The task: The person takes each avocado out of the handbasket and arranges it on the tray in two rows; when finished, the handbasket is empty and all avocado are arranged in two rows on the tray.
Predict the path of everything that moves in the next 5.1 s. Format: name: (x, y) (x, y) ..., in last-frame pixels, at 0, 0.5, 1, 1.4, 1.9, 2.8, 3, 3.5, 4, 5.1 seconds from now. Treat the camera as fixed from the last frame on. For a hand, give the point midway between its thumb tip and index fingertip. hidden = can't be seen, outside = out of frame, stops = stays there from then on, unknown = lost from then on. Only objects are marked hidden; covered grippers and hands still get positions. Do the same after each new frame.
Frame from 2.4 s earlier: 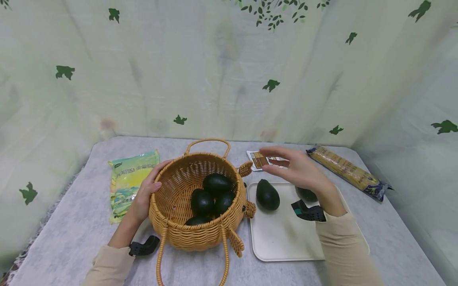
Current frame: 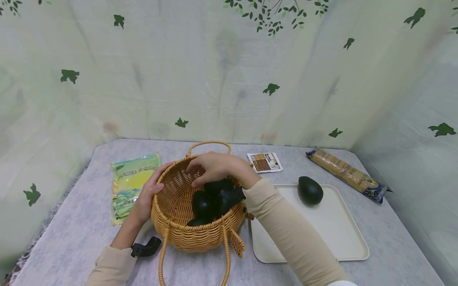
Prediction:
dark green avocado: (219, 187) (219, 187) (219, 187) (217, 187) (215, 188) (212, 189) (208, 188) (208, 186) (211, 182) (243, 176)
right hand: (183, 179) (181, 184) (183, 188) (186, 188) (193, 189) (198, 192) (193, 189) (191, 186) (195, 178) (235, 168)

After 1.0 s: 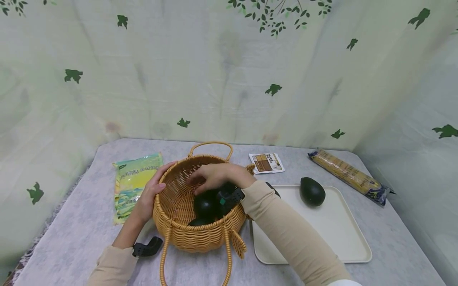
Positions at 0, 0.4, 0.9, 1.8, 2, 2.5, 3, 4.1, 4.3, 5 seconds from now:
dark green avocado: (221, 189) (219, 189) (217, 189) (213, 189) (209, 188) (210, 186) (213, 182) (245, 177) (257, 180) (286, 186)
right hand: (184, 188) (188, 188) (194, 189) (200, 192) (195, 189) (192, 186) (197, 178) (237, 169) (249, 171) (276, 177)

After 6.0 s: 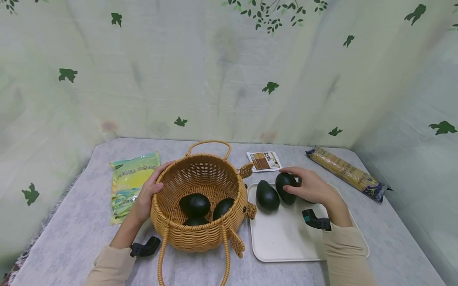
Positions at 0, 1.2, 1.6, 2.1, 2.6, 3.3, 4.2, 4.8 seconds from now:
right hand: (275, 179) (277, 180) (291, 174) (291, 179) (292, 177) (263, 163) (206, 161) (186, 171)

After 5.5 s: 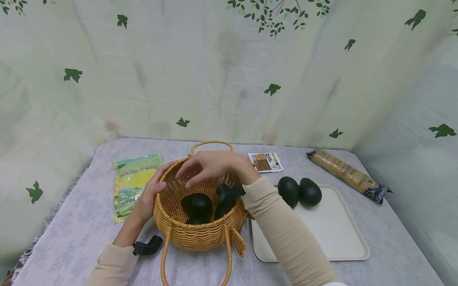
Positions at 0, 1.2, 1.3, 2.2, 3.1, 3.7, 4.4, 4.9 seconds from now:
dark green avocado: (197, 205) (197, 205) (197, 204) (200, 201) (197, 198) (191, 187) (199, 187) (203, 185)
right hand: (174, 182) (183, 198) (184, 197) (187, 198) (183, 194) (181, 184) (191, 183) (199, 181)

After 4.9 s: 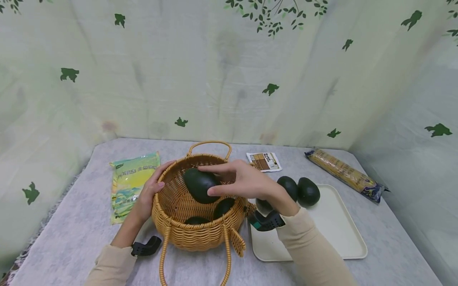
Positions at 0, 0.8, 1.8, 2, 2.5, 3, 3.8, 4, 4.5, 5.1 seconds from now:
dark green avocado: (202, 185) (222, 186) (254, 197) (262, 202) (272, 218) (275, 228) (275, 232) (274, 233) (278, 235) (276, 238)
right hand: (198, 181) (219, 181) (252, 191) (258, 197) (265, 212) (266, 223) (267, 226) (267, 226) (269, 226) (271, 212)

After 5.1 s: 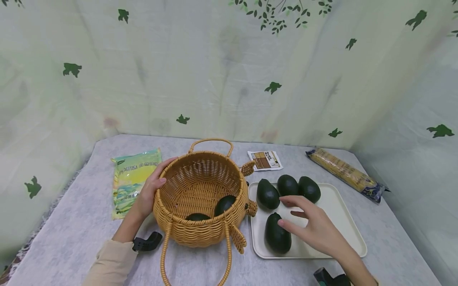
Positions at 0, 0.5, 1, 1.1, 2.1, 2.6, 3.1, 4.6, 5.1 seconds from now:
right hand: (272, 210) (258, 185) (237, 173) (234, 172) (196, 175) (184, 179) (179, 186) (186, 208) (183, 210)

